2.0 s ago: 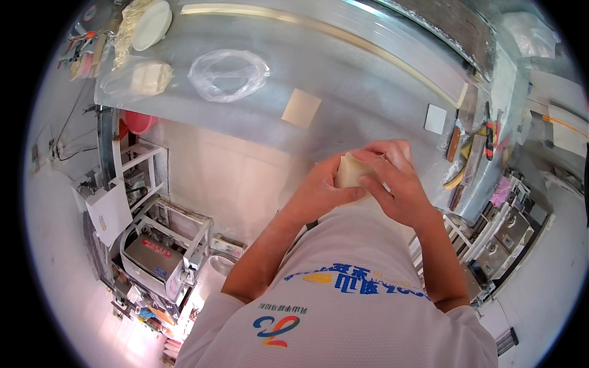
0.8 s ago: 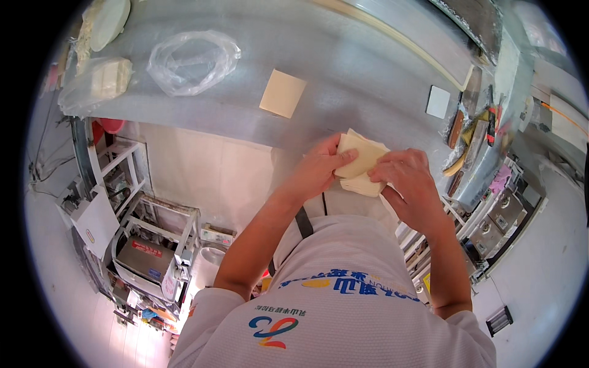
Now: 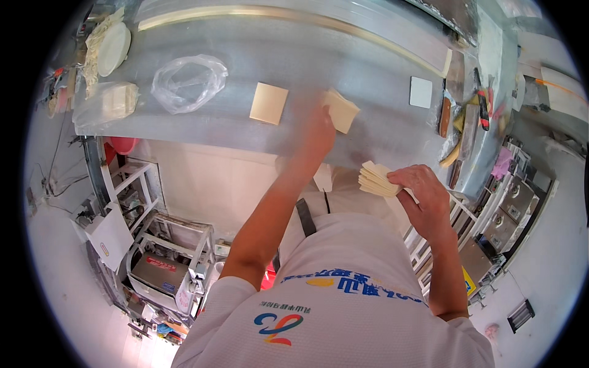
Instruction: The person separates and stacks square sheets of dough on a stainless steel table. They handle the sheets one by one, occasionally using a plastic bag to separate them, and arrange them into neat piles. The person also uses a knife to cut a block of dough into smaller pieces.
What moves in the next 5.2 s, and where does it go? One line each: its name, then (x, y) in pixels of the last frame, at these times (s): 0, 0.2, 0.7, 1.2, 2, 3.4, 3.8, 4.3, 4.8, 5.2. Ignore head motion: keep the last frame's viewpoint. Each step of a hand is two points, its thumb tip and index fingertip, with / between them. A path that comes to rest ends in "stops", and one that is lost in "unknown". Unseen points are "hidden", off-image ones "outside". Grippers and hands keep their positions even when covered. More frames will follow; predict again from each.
thick stack of square dough sheets: (378, 180) (371, 183) (379, 162) (364, 179) (352, 176) (366, 171) (359, 166) (281, 179) (234, 172) (232, 140)
square dough sheet: hidden hidden hidden hidden (381, 183) (386, 169) (392, 170) (316, 134) (271, 102) (271, 101)
left hand: (325, 110)/(321, 92) (349, 180)/(367, 138) (350, 143)/(367, 139) (358, 125)/(375, 159) (356, 125)/(380, 151) (372, 121)/(391, 154) (365, 117)/(387, 139) (273, 147)/(292, 155) (229, 142)/(242, 151) (230, 108)/(254, 119)
right hand: (399, 190)/(396, 179) (391, 197)/(389, 181) (392, 174)/(397, 155) (372, 195)/(377, 175) (395, 180)/(400, 163) (386, 189)/(391, 173) (400, 175)/(401, 167) (344, 114)/(344, 112) (296, 102)/(299, 104) (241, 150)/(246, 132)

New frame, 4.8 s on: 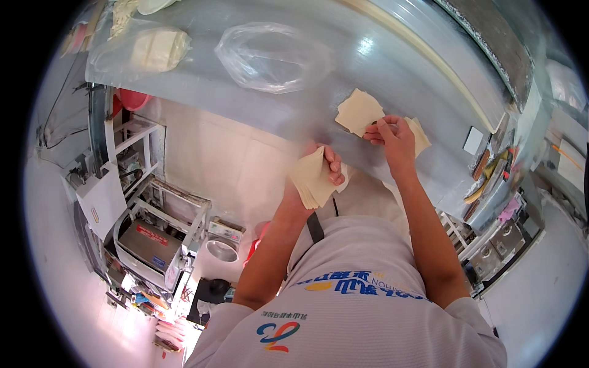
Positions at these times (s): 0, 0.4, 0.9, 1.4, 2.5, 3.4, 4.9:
thick stack of square dough sheets: (313, 178) (341, 153) (400, 170) (390, 179) (466, 206) (484, 231) (490, 279)
square dough sheet: hidden hidden (423, 175) (443, 161) (450, 164) stops
left hand: (310, 143)/(328, 159) (345, 116)/(367, 137) (408, 131)/(423, 149) (396, 145)/(405, 167) (491, 160)/(482, 199) (505, 187)/(504, 221) (527, 246)/(507, 265)
right hand: (381, 120)/(379, 121) (353, 168)/(361, 151) (435, 174)/(432, 163) (459, 158)/(455, 150) (459, 250)/(475, 233) (473, 269)/(481, 268) (490, 283)/(509, 282)

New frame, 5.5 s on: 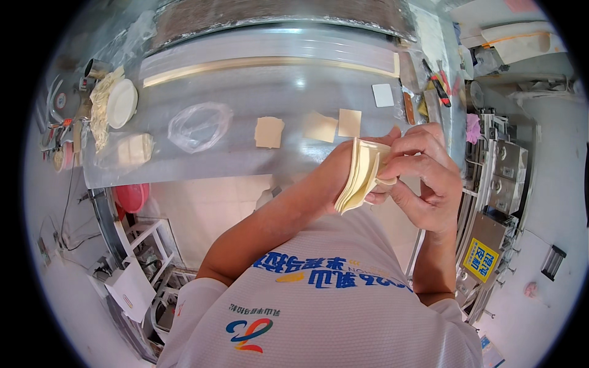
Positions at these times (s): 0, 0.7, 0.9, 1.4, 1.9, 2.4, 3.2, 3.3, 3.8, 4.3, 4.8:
left hand: (386, 128)/(400, 153) (378, 126)/(397, 143) (377, 123)/(392, 139) (392, 175)/(400, 149) (379, 137)/(398, 143) (376, 121)/(393, 143) (382, 139)/(399, 142) (380, 134)/(398, 140) (384, 133)/(399, 138) (383, 124)/(398, 137) (379, 124)/(397, 132)
right hand: (382, 185)/(387, 172) (383, 197)/(381, 185) (382, 197)/(381, 191) (370, 179)/(373, 160) (378, 176)/(381, 163) (378, 192)/(384, 179) (373, 172)/(375, 151) (374, 175)/(376, 155) (376, 162)/(380, 143) (380, 171)/(387, 156) (382, 186)/(384, 171)

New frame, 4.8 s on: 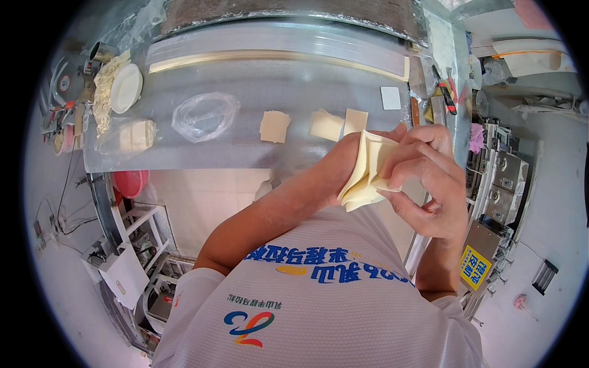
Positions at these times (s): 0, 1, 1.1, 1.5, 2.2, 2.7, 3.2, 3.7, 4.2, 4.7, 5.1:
thick stack of square dough sheets: (366, 170) (366, 179) (366, 179) (373, 176) (371, 180) (375, 182) (372, 183) (369, 183) (365, 186) (363, 179) (373, 168)
left hand: (389, 130)/(407, 139) (390, 146)/(402, 151) (387, 144)/(399, 151) (389, 134)/(400, 151) (389, 143)/(404, 151) (394, 146)/(407, 153) (391, 146)/(404, 155) (390, 148)/(401, 158) (394, 154)/(406, 161) (399, 168)/(413, 162) (384, 139)/(373, 139)
right hand: (389, 192)/(393, 179) (383, 172)/(382, 153) (385, 173)/(385, 154) (407, 187)/(404, 174) (386, 178)/(390, 166) (385, 169)/(390, 148) (387, 169)/(394, 154) (378, 183)/(390, 167) (385, 192)/(388, 181) (385, 202)/(379, 193) (402, 149)/(393, 122)

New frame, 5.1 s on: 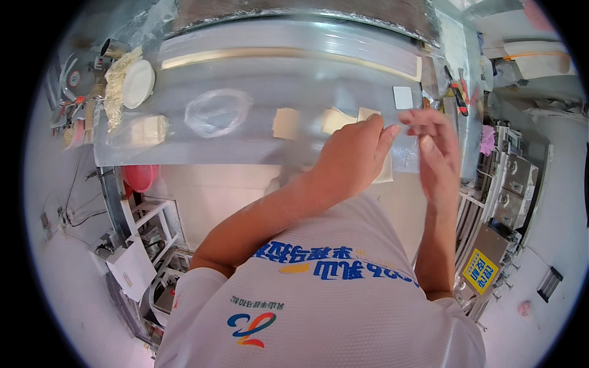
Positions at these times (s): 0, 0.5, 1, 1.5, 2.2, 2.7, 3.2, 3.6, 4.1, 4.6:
thick stack of square dough sheets: (384, 167) (343, 128) (328, 125) (333, 140) (373, 133) (387, 120) (376, 132) (370, 140) (361, 149) (357, 156)
left hand: (395, 138)/(383, 138) (339, 106)/(317, 115) (320, 108)/(305, 109) (330, 136)/(319, 130) (348, 144)/(344, 127) (336, 138)/(341, 130) (356, 164)/(338, 113) (348, 171)/(340, 149) (346, 157)/(341, 131) (323, 122)/(348, 120)
right hand: (412, 148)/(404, 121) (353, 127)/(338, 123) (340, 113)/(324, 113) (340, 119)/(329, 113) (376, 126)/(375, 110) (400, 127)/(397, 110) (389, 156)/(392, 131) (384, 158)/(387, 133) (373, 167)/(372, 141) (371, 181)/(370, 152)

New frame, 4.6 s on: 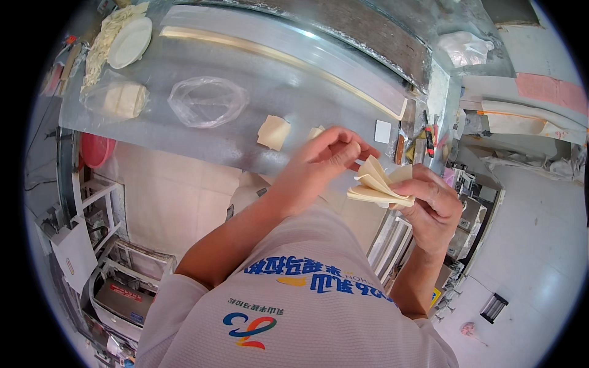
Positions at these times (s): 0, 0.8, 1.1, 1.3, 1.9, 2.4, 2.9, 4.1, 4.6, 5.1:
thick stack of square dough sheets: (379, 185) (366, 186) (340, 183) (325, 179) (280, 160) (282, 148) (253, 157) (247, 183) (248, 181) (252, 181)
left hand: (353, 148)/(371, 151) (354, 198)/(355, 175) (338, 169)/(337, 163) (323, 170)/(320, 165) (278, 157)/(276, 154) (228, 122)/(278, 118) (224, 152)/(256, 134) (242, 181)/(251, 167) (240, 175)/(251, 167) (240, 172)/(253, 166)
right hand: (387, 208)/(393, 184) (377, 198)/(388, 179) (361, 173)/(356, 158) (337, 177)/(335, 161) (290, 157)/(288, 151) (297, 145)/(297, 133) (267, 165)/(273, 153) (283, 125)/(290, 121) (282, 136)/(285, 133) (281, 127)/(280, 124)

